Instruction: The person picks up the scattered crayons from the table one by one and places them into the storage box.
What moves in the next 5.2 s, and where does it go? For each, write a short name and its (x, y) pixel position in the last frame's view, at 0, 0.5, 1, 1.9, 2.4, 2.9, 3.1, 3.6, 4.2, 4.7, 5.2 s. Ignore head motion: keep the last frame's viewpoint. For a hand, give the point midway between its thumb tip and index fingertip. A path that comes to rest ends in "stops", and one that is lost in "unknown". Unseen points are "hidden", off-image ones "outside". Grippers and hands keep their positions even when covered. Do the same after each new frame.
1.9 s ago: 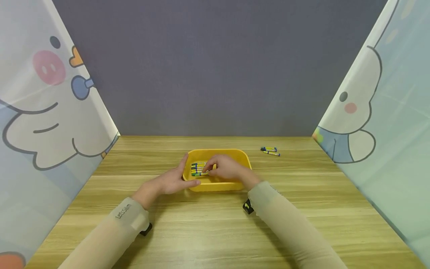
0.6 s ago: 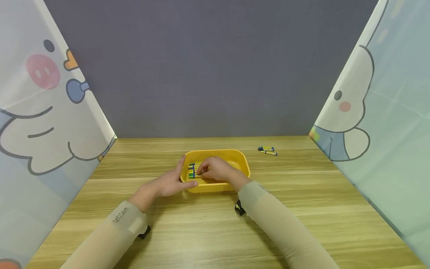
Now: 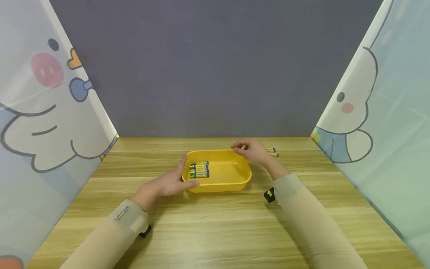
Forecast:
light green crayon: (273, 154) (273, 154) (270, 153) (262, 152) (239, 152) (212, 165) (205, 169) (200, 174) (200, 179) stops
right hand: (233, 151) (273, 153) (275, 155) (267, 154) (243, 155) (215, 168) (206, 170) (200, 176) (200, 181) (201, 174) (241, 146)

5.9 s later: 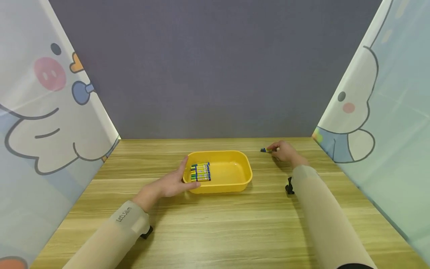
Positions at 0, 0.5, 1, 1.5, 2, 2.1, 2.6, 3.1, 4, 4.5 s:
dark blue crayon: (268, 151) (269, 152) (265, 154) (246, 150) (222, 156) (220, 157) (216, 163) (220, 167) stops
right hand: (273, 152) (273, 155) (271, 156) (251, 152) (226, 158) (223, 159) (220, 165) stops

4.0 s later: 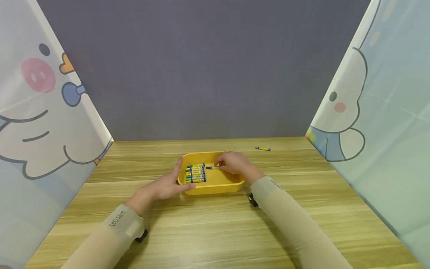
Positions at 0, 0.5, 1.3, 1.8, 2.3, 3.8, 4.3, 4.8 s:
teal blue crayon: (263, 149) (263, 149) (263, 148) (263, 148) (263, 149) (223, 158) (211, 162) (213, 168)
right hand: (217, 169) (215, 167) (257, 147) (268, 149) (267, 152) (227, 160) (214, 164) (216, 170)

